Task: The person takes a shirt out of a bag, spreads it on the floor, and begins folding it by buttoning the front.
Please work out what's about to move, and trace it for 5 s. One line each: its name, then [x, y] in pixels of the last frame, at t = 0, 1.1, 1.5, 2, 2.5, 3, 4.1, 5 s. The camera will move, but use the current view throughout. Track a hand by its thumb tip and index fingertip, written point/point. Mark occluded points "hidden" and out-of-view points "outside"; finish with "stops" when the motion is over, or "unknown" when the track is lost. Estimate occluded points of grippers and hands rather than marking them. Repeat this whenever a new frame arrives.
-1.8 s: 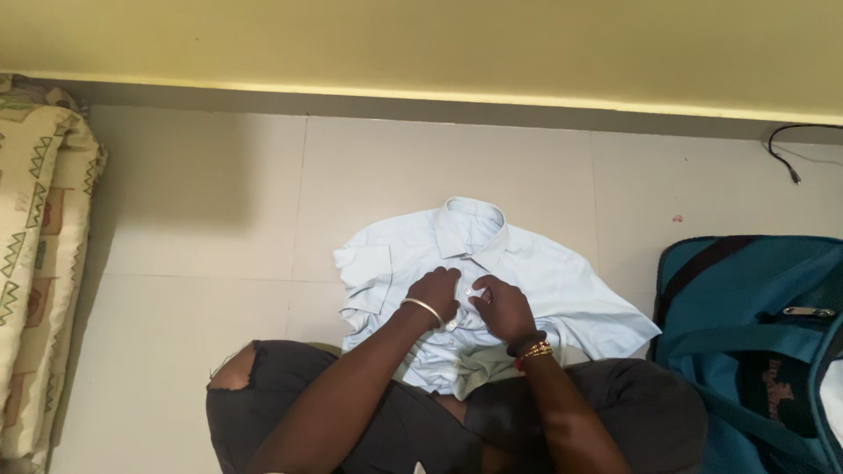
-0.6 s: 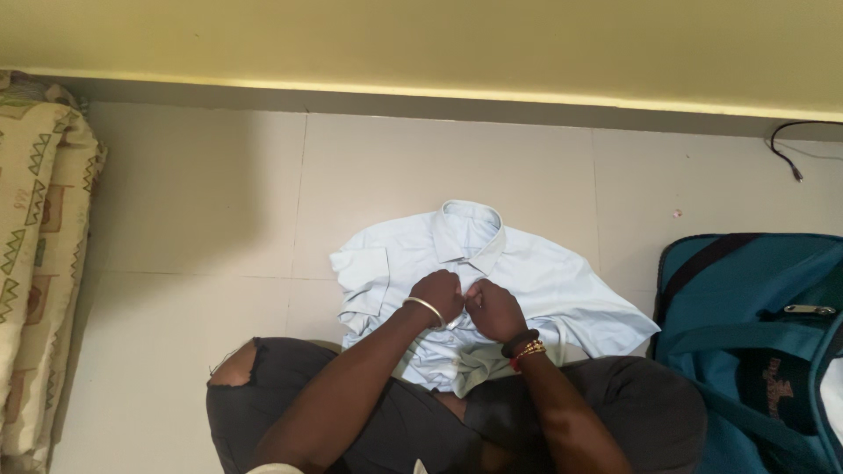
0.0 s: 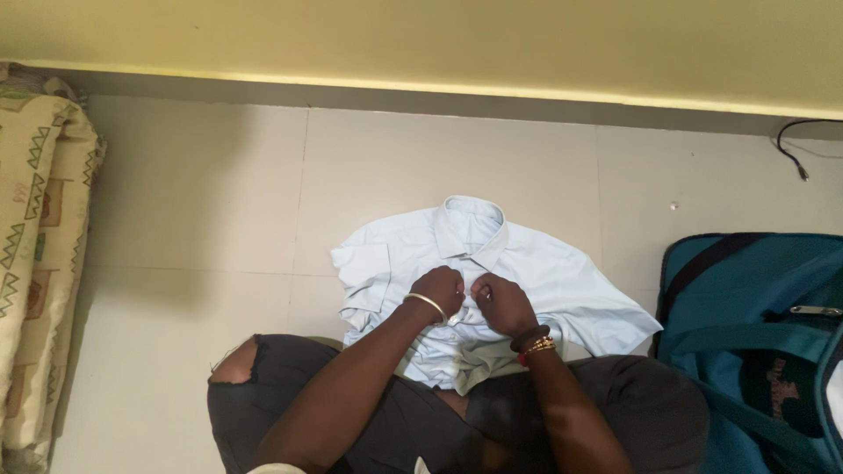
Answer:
left hand: [462, 297]/[458, 294] [463, 293]/[455, 292] [462, 293]/[454, 293] [461, 284]/[456, 285] [464, 273]/[463, 268] [457, 284]/[453, 273] [463, 266]/[459, 266] [461, 271]/[462, 275]
right hand: [476, 294]/[476, 291] [466, 296]/[472, 294] [469, 294]/[472, 293] [471, 289]/[472, 288] [477, 277]/[480, 270] [466, 297]/[469, 287] [468, 284]/[473, 274] [467, 272]/[475, 268]

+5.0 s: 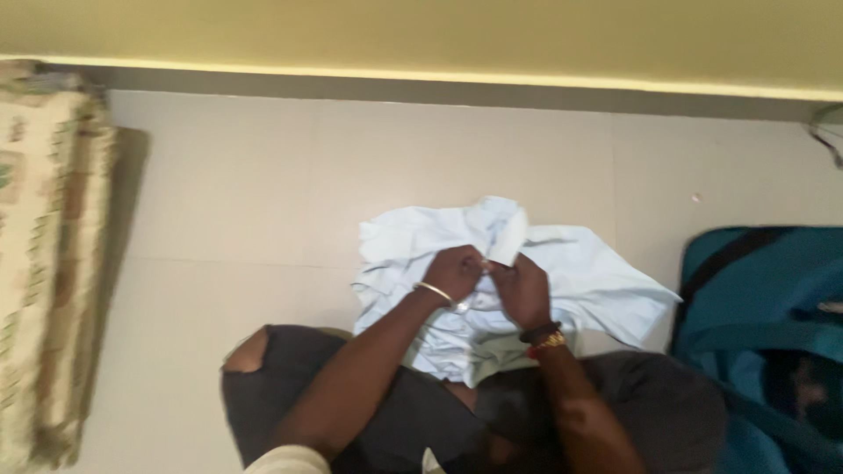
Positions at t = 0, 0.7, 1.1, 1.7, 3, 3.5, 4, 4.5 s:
light blue collared shirt: [490, 286] [498, 304] [497, 304] [499, 296] [492, 290] stops
left hand: [480, 262]/[481, 266] [491, 278]/[483, 279] [490, 280]/[479, 281] [495, 286]/[486, 282] [481, 260]/[484, 259] [480, 260]/[483, 259] [494, 267]/[491, 267] [481, 279]/[486, 254]
right hand: [486, 264]/[495, 259] [488, 278]/[491, 281] [491, 281]/[490, 285] [498, 277]/[493, 291] [494, 273]/[506, 257] [492, 277]/[508, 252] [497, 270]/[504, 253] [510, 268]/[511, 266]

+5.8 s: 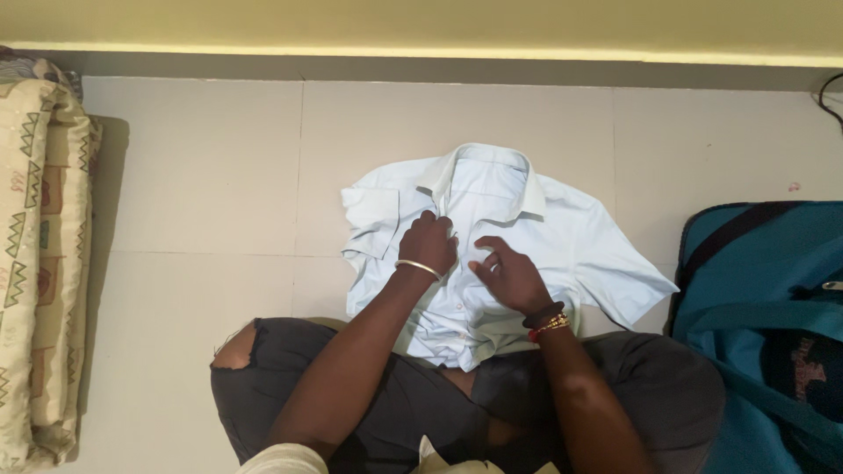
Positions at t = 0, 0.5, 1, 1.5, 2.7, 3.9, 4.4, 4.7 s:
left hand: [454, 242]/[449, 230] [440, 229]/[453, 204] [468, 231]/[466, 213] [454, 226]/[459, 205] [461, 222]/[444, 232] [449, 226]/[442, 198] [459, 214]/[452, 212] [451, 222]/[439, 196]
right hand: [471, 267]/[479, 244] [478, 264]/[485, 268] [478, 265]/[479, 244] [487, 270]/[481, 255] [489, 270]/[486, 271] [512, 237]/[537, 210] [528, 226]/[534, 214] [537, 227]/[550, 213]

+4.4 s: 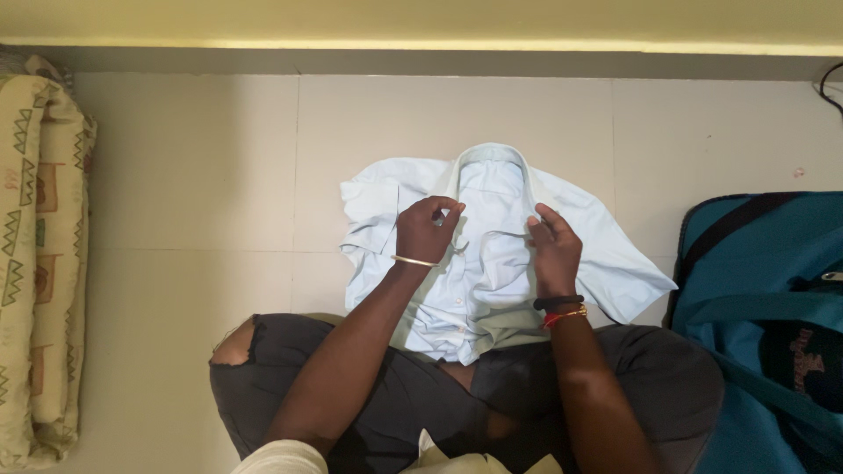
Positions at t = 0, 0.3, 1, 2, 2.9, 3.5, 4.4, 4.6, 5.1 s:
light blue collared shirt: [479, 253] [479, 254] [480, 257] [482, 259] [482, 261] [479, 268] [484, 270] [471, 310] [584, 274]
left hand: [460, 208]/[453, 206] [452, 216]/[439, 190] [452, 208]/[447, 201] [461, 232]/[449, 213] [479, 232]/[456, 203] [491, 246]/[466, 211] [497, 225]/[497, 207] [490, 236]/[507, 216] [531, 292]/[533, 300]
right hand: [529, 221]/[535, 208] [538, 222]/[551, 208] [513, 234]/[526, 232] [511, 234]/[524, 216] [502, 241]/[522, 214] [481, 260]/[483, 229] [510, 231]/[506, 249] [491, 308]/[487, 315] [751, 236]/[725, 216]

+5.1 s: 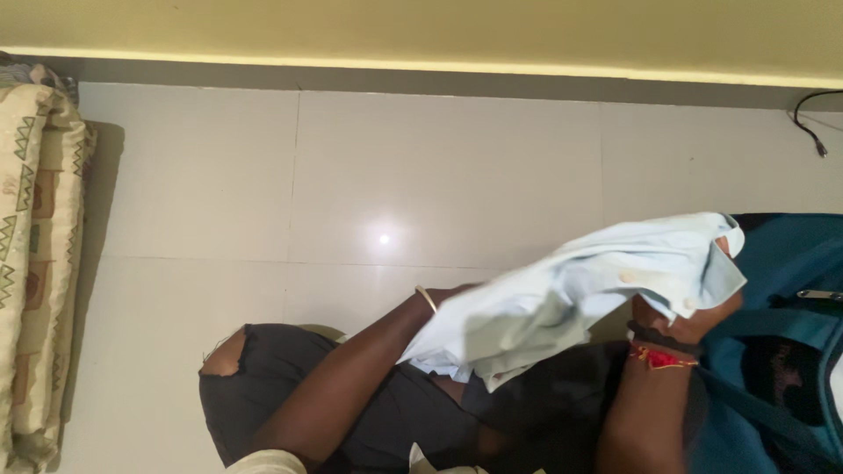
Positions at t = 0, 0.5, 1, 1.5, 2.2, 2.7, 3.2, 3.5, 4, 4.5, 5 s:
light blue collared shirt: [569, 287] [578, 287] [548, 261] [486, 256] [441, 238] [441, 233] [400, 217] [343, 206] [271, 258] [253, 263] [246, 260]
left hand: [519, 305]/[522, 314] [463, 372]/[459, 347] [403, 311]/[399, 292] [390, 300]/[381, 272] [404, 268]/[401, 255] [444, 277]/[454, 249] [408, 221]/[409, 210] [345, 213]/[339, 208] [341, 305]/[311, 299] [302, 281]/[280, 277] [311, 285]/[293, 280]
right hand: [721, 250]/[696, 232] [781, 263]/[751, 242] [796, 263]/[761, 218] [625, 221]/[631, 221] [466, 275]/[478, 242] [461, 285]/[464, 254] [460, 277]/[472, 245] [460, 280]/[474, 250] [461, 286]/[476, 256] stops

